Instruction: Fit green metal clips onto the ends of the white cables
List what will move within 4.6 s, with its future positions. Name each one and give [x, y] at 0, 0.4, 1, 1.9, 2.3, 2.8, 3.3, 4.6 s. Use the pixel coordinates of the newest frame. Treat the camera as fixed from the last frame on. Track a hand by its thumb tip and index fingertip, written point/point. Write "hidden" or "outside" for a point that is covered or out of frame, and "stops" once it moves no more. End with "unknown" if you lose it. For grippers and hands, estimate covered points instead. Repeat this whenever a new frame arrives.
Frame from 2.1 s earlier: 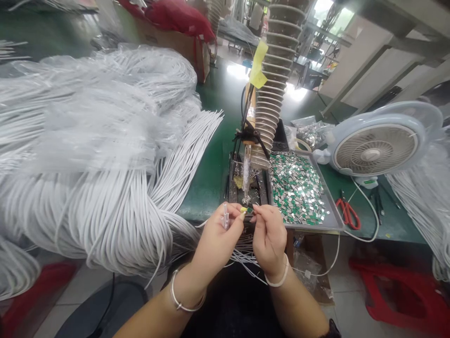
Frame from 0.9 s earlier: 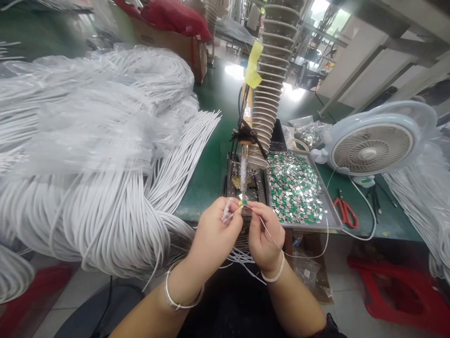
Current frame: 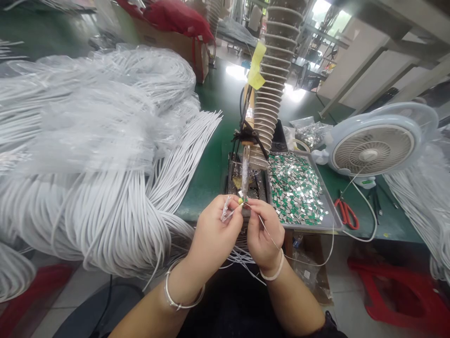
bunch of white cables: [225, 211] [227, 224] [222, 230] [227, 227] [226, 232] [228, 228] [229, 229] [226, 215]
thin solder wire: [316, 264] [317, 263] [351, 259] [349, 274] [334, 266] [329, 272] [329, 273] [323, 271]
green metal clip: [243, 197] [244, 210] hidden hidden hidden hidden hidden hidden
green metal clip: hidden hidden hidden hidden [271, 215] [252, 221] [253, 221] [249, 207]
left hand: [240, 207]/[240, 211] [240, 219]/[242, 224] [235, 223]/[240, 225] [238, 228]/[236, 226] [243, 229]/[237, 236] [241, 225]/[241, 229] [246, 222]/[244, 232] [243, 212]/[240, 218]
right hand: [254, 215]/[247, 209] [256, 226]/[249, 219] [295, 213]/[286, 207] [283, 201]/[279, 205] [277, 215]/[272, 217] [261, 223]/[255, 228] [259, 222]/[253, 226] [256, 224]/[250, 216]

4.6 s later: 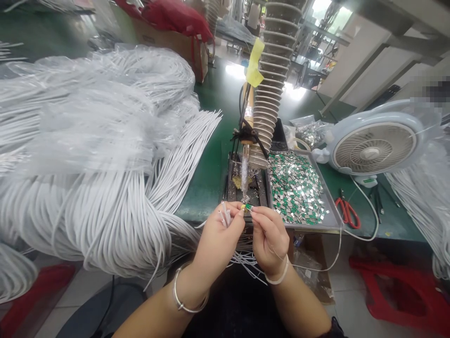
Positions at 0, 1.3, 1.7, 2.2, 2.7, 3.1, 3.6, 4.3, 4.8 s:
bunch of white cables: [226, 215] [223, 211] [222, 214] [226, 220] [224, 213] [222, 208] [222, 207] [222, 213] [230, 240]
thin solder wire: [323, 270] [316, 263] [316, 264] [317, 265] [319, 258] [310, 254] [310, 254] [311, 253] [333, 249]
green metal clip: [249, 207] [248, 202] [248, 207] [246, 210] [243, 205] [243, 199] [243, 197] [241, 202] [265, 232]
left hand: [243, 212]/[240, 217] [241, 207]/[238, 213] [241, 211]/[238, 218] [243, 217]/[245, 224] [242, 213]/[240, 219] [241, 208]/[238, 215] [242, 206]/[238, 213] [240, 211]/[237, 218] [242, 231]/[249, 238]
right hand: [256, 223]/[250, 215] [253, 217]/[246, 209] [258, 219]/[251, 208] [255, 219]/[246, 213] [260, 217]/[254, 210] [254, 216]/[248, 210] [254, 213]/[247, 209] [253, 219]/[245, 213] [290, 219]/[278, 209]

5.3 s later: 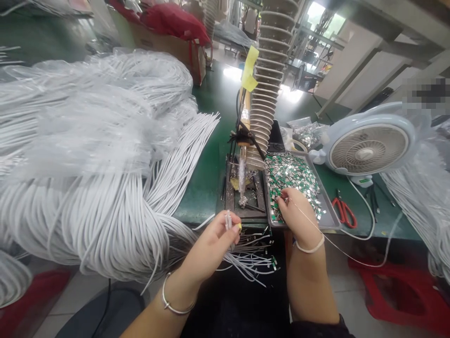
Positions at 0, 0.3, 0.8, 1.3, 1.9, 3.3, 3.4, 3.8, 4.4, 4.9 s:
bunch of white cables: [229, 223] [228, 220] [229, 221] [227, 226] [225, 225] [224, 211] [224, 210] [224, 210] [222, 215] [224, 220]
thin solder wire: [352, 258] [343, 253] [326, 256] [323, 261] [325, 271] [315, 263] [317, 268] [313, 263] [314, 270] [318, 272]
green metal clip: hidden [279, 194] [250, 218] [247, 219] [248, 218] [245, 203] [245, 203] [246, 202] [246, 208] [245, 212]
left hand: [237, 226]/[238, 225] [238, 222]/[240, 223] [240, 218]/[243, 222] [239, 221]/[241, 225] [239, 219]/[237, 227] [240, 208]/[237, 212] [239, 207]/[237, 211] [239, 206]/[237, 209] [239, 210]/[236, 217] [242, 216]/[244, 221]
right hand: [281, 197]/[279, 196] [283, 198]/[277, 197] [258, 219]/[252, 220] [253, 220]/[248, 222] [258, 224]/[248, 213] [255, 222]/[245, 212] [255, 221]/[246, 212] [254, 220]/[245, 210] [258, 221]/[249, 210] [254, 218]/[245, 212]

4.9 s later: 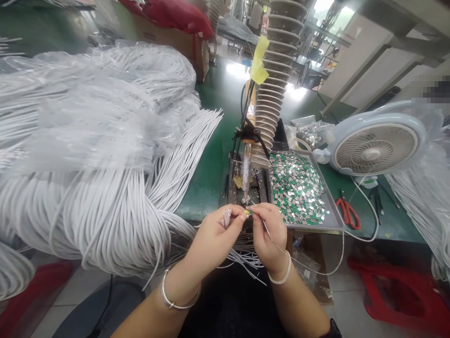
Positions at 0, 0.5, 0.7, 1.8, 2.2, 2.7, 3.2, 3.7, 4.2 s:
bunch of white cables: [227, 218] [225, 212] [225, 209] [224, 208] [231, 228] [229, 232] [235, 220] stops
thin solder wire: [323, 274] [326, 270] [319, 257] [319, 263] [325, 269] [352, 286] [345, 252] [348, 270] [334, 265]
green metal clip: [249, 210] [244, 203] [244, 200] [243, 196] [250, 216] hidden hidden hidden hidden
green metal clip: hidden hidden hidden hidden hidden hidden hidden [284, 191] [261, 215]
left hand: [246, 215]/[247, 220] [242, 210]/[239, 216] [242, 207]/[239, 214] [243, 205]/[240, 212] [247, 222]/[248, 230] [244, 225]/[244, 234] [241, 223]/[245, 225] [240, 215]/[247, 220] [246, 213]/[244, 222]
right hand: [258, 217]/[249, 211] [259, 220]/[251, 212] [258, 219]/[249, 212] [255, 217]/[247, 209] [259, 226]/[249, 218] [291, 210]/[284, 202] [283, 194]/[279, 192] [288, 197]/[280, 193] [266, 217]/[261, 214]

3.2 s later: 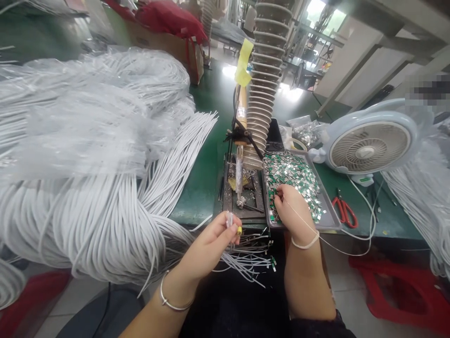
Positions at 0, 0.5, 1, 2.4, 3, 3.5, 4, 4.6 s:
bunch of white cables: [230, 223] [228, 219] [228, 221] [223, 225] [219, 218] [218, 212] [218, 211] [218, 216]
thin solder wire: [342, 252] [343, 270] [328, 266] [328, 274] [317, 278] stops
green metal clip: hidden [279, 192] [256, 217] [247, 217] [242, 209] [242, 204] [242, 203] [241, 208]
left hand: [236, 226]/[240, 227] [235, 218]/[242, 222] [240, 215]/[239, 224] [241, 221]/[238, 230] [238, 214]/[233, 222] [237, 211]/[233, 216] [237, 209]/[232, 216] [237, 214]/[232, 220]
right hand: [279, 195]/[275, 192] [283, 197]/[276, 194] [261, 219]/[255, 216] [261, 224]/[252, 212] [254, 229]/[243, 219] [249, 226]/[237, 215] [249, 225]/[238, 214] [250, 228]/[239, 218]

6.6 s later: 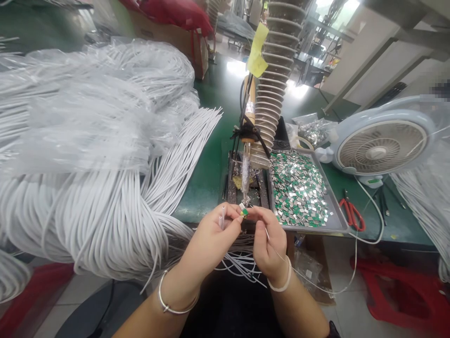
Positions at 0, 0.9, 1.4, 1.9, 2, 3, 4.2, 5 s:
bunch of white cables: [222, 219] [223, 211] [221, 209] [226, 225] [228, 231] [238, 223] [233, 220] [232, 220]
thin solder wire: [332, 293] [333, 282] [329, 279] [333, 278] [340, 286] [359, 285] [337, 291] [337, 314]
green metal clip: [243, 210] [244, 200] [243, 198] [245, 213] [240, 217] hidden hidden hidden
green metal clip: hidden hidden hidden hidden hidden [284, 198] [250, 217] [250, 216]
left hand: [244, 217]/[239, 224] [242, 208]/[239, 214] [241, 207]/[238, 214] [240, 219]/[242, 229] [238, 223]/[243, 236] [245, 222]/[246, 224] [245, 219]/[243, 226] [245, 217]/[241, 223]
right hand: [258, 225]/[253, 209] [257, 221]/[249, 213] [256, 219]/[247, 212] [258, 229]/[249, 221] [265, 230]/[256, 223] [286, 201]/[278, 197] [258, 219]/[255, 219] [265, 227]/[258, 213]

